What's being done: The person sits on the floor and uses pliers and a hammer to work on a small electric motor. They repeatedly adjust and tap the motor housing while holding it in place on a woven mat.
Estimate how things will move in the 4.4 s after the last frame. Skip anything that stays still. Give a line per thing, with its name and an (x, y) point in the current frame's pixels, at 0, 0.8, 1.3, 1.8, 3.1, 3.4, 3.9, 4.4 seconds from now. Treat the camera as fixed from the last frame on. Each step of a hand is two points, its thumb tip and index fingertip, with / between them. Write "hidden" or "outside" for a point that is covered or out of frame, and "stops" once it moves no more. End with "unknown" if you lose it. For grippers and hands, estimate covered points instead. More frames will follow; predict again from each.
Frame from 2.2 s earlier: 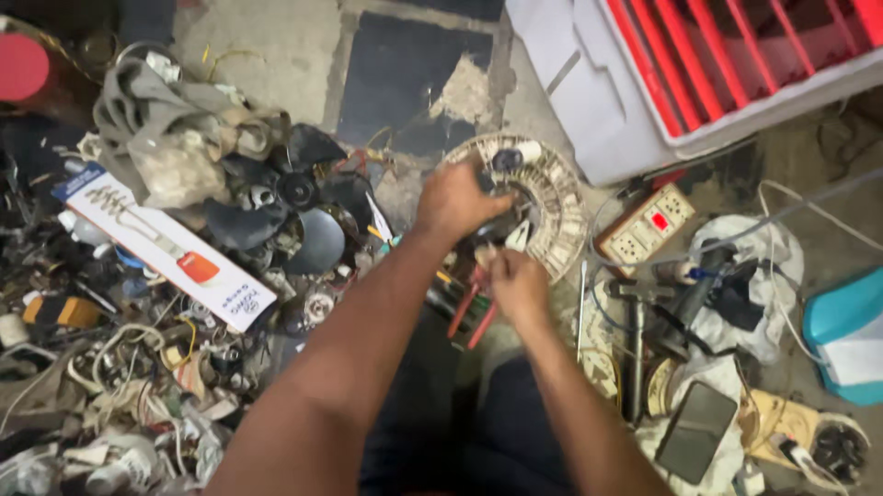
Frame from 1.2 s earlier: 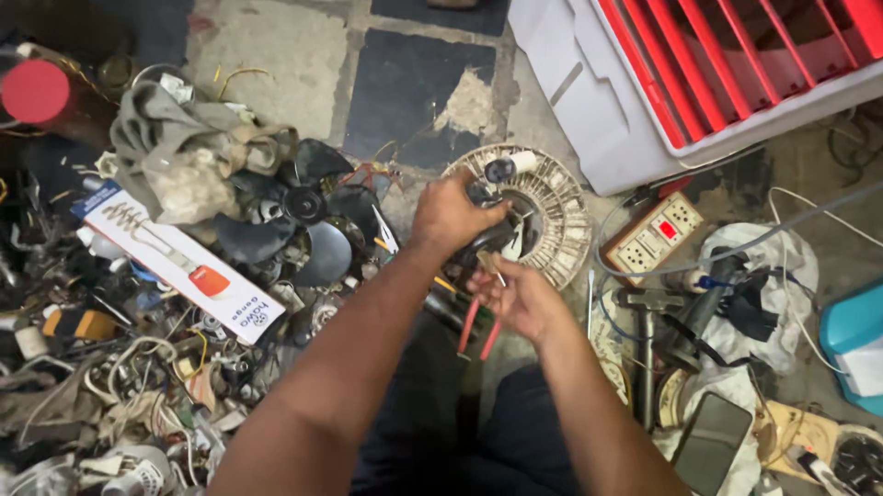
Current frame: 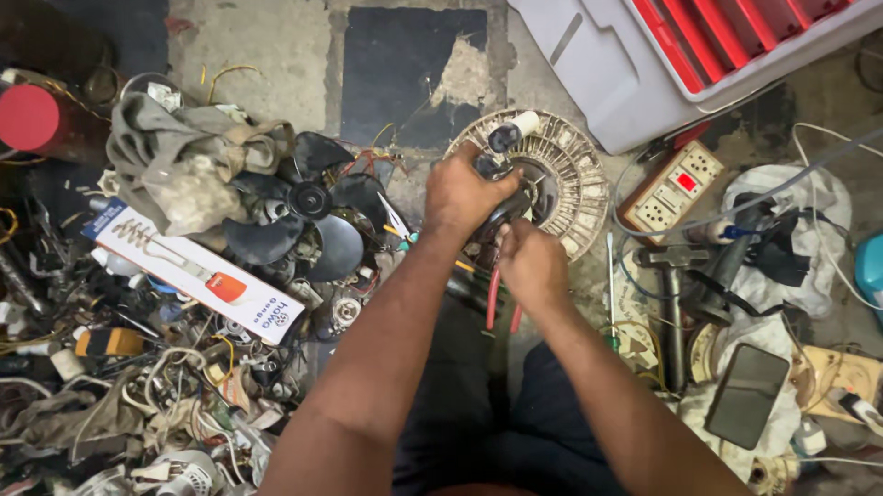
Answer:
black electric fan motor: (505, 201) (496, 209) (494, 207) (498, 206) (534, 196) (534, 197) (529, 198) (507, 201)
small oil bottle with blue nozzle: (713, 231) (713, 231) (713, 231) (713, 231) hidden hidden hidden (726, 214)
left hand: (518, 174)/(480, 152) (512, 174)/(477, 153) (510, 174)/(474, 149) (512, 175)/(476, 152) (541, 172)/(493, 161) (541, 175)/(488, 157) (536, 177)/(490, 165) (528, 178)/(485, 157)
right hand: (504, 229)/(509, 239) (501, 224)/(501, 237) (498, 237)/(507, 243) (501, 232)/(507, 244) (536, 255)/(554, 230) (530, 238)/(535, 232) (569, 249)/(566, 260) (697, 199)/(745, 189)

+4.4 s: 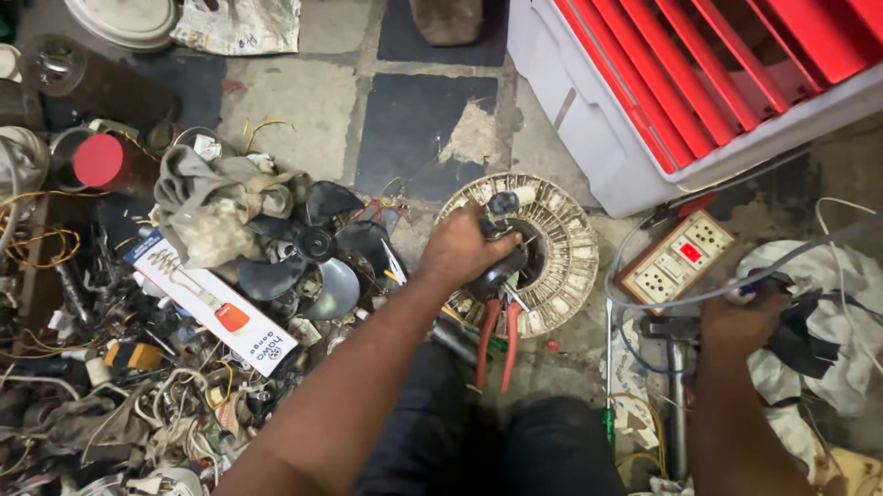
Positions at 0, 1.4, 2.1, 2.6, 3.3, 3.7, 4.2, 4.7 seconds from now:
black electric fan motor: (499, 262) (527, 258) (524, 260) (523, 260) (521, 258) (513, 255) (505, 247) (513, 262)
small oil bottle with blue nozzle: (738, 292) (571, 321) (566, 312) (560, 303) (608, 386) (592, 359) hidden hidden
left hand: (519, 242)/(482, 217) (540, 233)/(503, 206) (539, 236)/(501, 209) (542, 236)/(502, 208) (538, 235)/(499, 207) (528, 230)/(496, 206) (515, 207)/(487, 195) (528, 224)/(501, 208)
right hand: (711, 272)/(764, 266) (585, 342)/(593, 293) (581, 332)/(589, 286) (574, 321)/(580, 277) (613, 380)/(625, 367) (621, 379)/(646, 351) (481, 280)/(535, 217) (493, 287)/(535, 231)

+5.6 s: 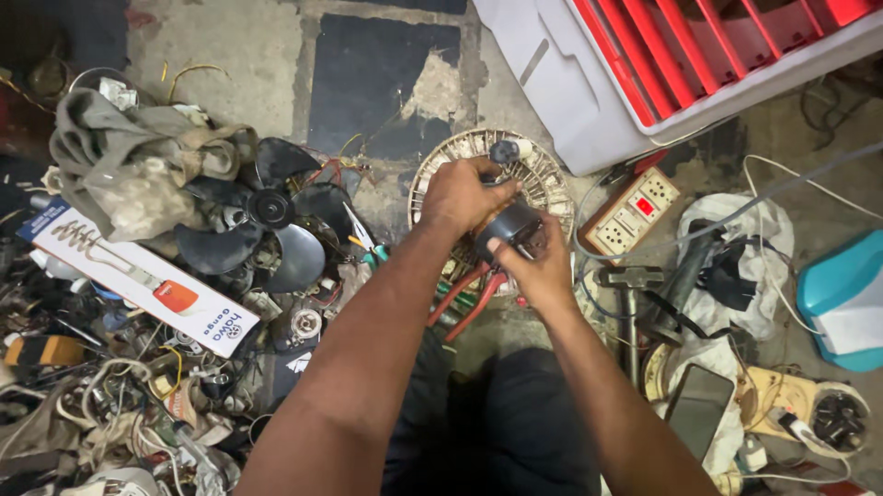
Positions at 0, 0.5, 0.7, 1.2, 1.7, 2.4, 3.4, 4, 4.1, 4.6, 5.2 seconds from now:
black electric fan motor: (508, 229) (508, 223) (497, 218) (507, 217) (498, 206) (499, 214) (497, 214) (503, 224) (503, 223) (493, 225) (495, 220)
left hand: (519, 188)/(492, 171) (521, 183)/(492, 172) (511, 172)/(490, 173) (507, 165)/(483, 166) (500, 165)/(482, 166) (502, 166)/(484, 167) (497, 171)/(478, 166) (518, 191)/(496, 174) (517, 191)/(495, 172) (497, 187)/(480, 175) (500, 184)/(478, 168)
right hand: (490, 246)/(527, 205) (489, 251)/(534, 195) (480, 253)/(527, 181) (490, 249)/(529, 183) (487, 232)/(522, 176) (550, 236)/(550, 237) (464, 367)/(461, 352) (551, 320)/(551, 311) (566, 334)/(567, 334) (588, 482)/(604, 489) (583, 475)/(589, 466)

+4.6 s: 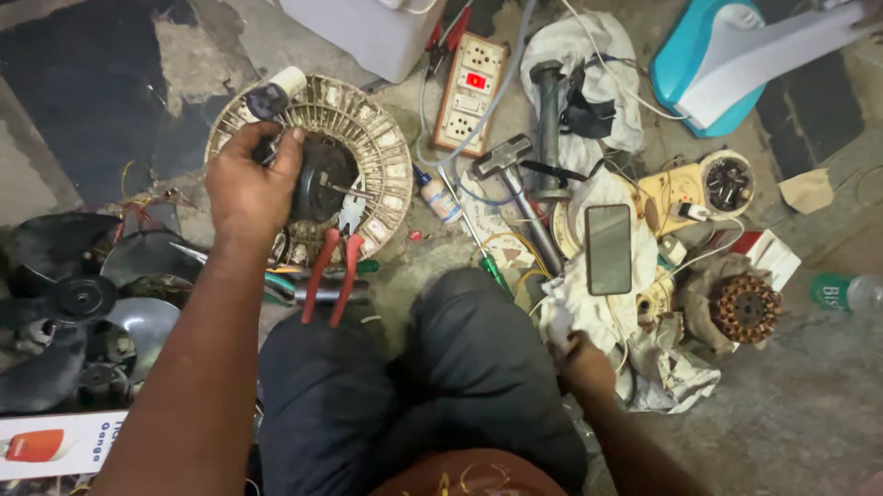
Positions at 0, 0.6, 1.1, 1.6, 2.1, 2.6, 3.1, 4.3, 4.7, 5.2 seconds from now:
reddish piece of sandpaper: hidden hidden hidden hidden hidden (375, 262) (289, 122) (281, 149) (274, 151) (242, 146)
left hand: (298, 136)/(277, 132) (303, 130)/(278, 123) (270, 203)/(218, 193) outside (219, 330)/(189, 310) (349, 266)/(347, 273) (256, 114)/(252, 125) (249, 141)/(249, 151) (242, 150)/(242, 155) (222, 149)/(220, 154)
right hand: (555, 345)/(572, 342) (551, 341)/(553, 330) (518, 253)/(525, 240) unknown

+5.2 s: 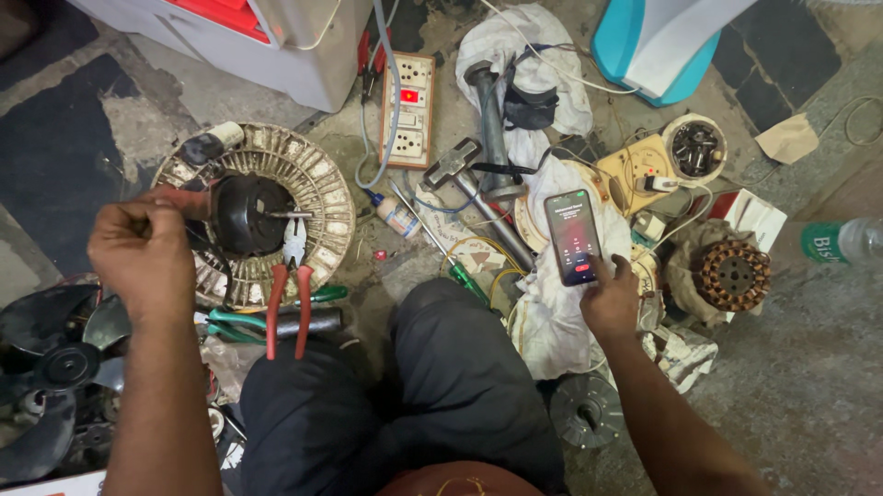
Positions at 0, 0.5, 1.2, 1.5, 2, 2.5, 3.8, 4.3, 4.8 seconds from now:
black electric fan motor: (250, 215) (250, 215) (250, 215) (250, 215) (250, 215) (250, 215) (274, 196) (280, 197) (282, 196)
reddish piece of sandpaper: (182, 203) (185, 202) (190, 201) (198, 199) (219, 235) (374, 247) (314, 241) (327, 244) (315, 244)
left hand: (163, 209)/(160, 214) (166, 205)/(165, 217) (172, 205)/(170, 218) (182, 206)/(179, 216) (193, 241)/(194, 253) (293, 258)/(256, 244) (290, 210)/(223, 153) (292, 213)/(230, 151) (293, 214)/(234, 150)
right hand: (595, 289)/(597, 254) (551, 270)/(607, 228) (569, 268)/(615, 241) (563, 271)/(609, 242) (552, 253)/(588, 224) (379, 248)/(380, 244) (317, 230)/(323, 229) (332, 231)/(332, 240) (316, 226)/(319, 227)

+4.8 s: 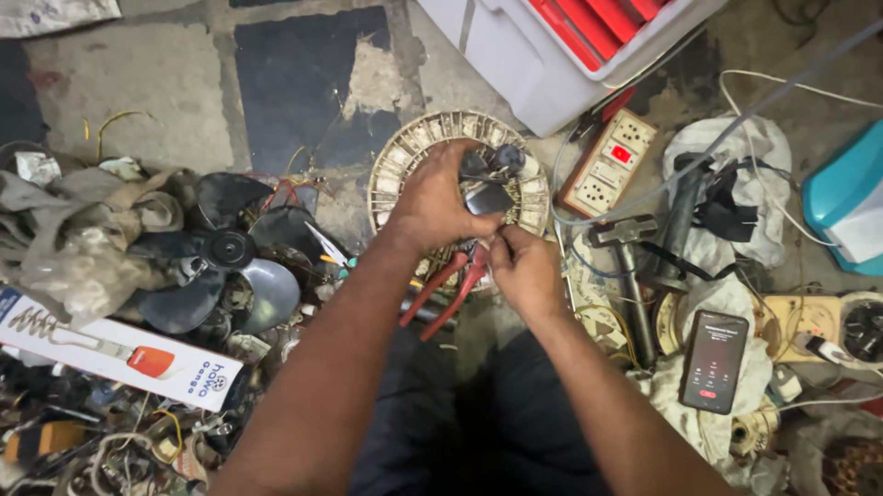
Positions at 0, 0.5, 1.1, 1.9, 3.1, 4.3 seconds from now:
reddish piece of sandpaper: (483, 252) (486, 252) (481, 253) (484, 249) (479, 273) (478, 251)
left hand: (494, 221)/(473, 143) (486, 227)/(447, 150) (485, 227)/(454, 155) (485, 227)/(454, 152) (484, 224)/(456, 150) (481, 225)/(450, 146)
right hand: (494, 237)/(493, 238) (495, 245)/(492, 251) (490, 232)/(481, 252) (486, 227)/(483, 255) (494, 249)/(494, 251) (489, 234)/(478, 255)

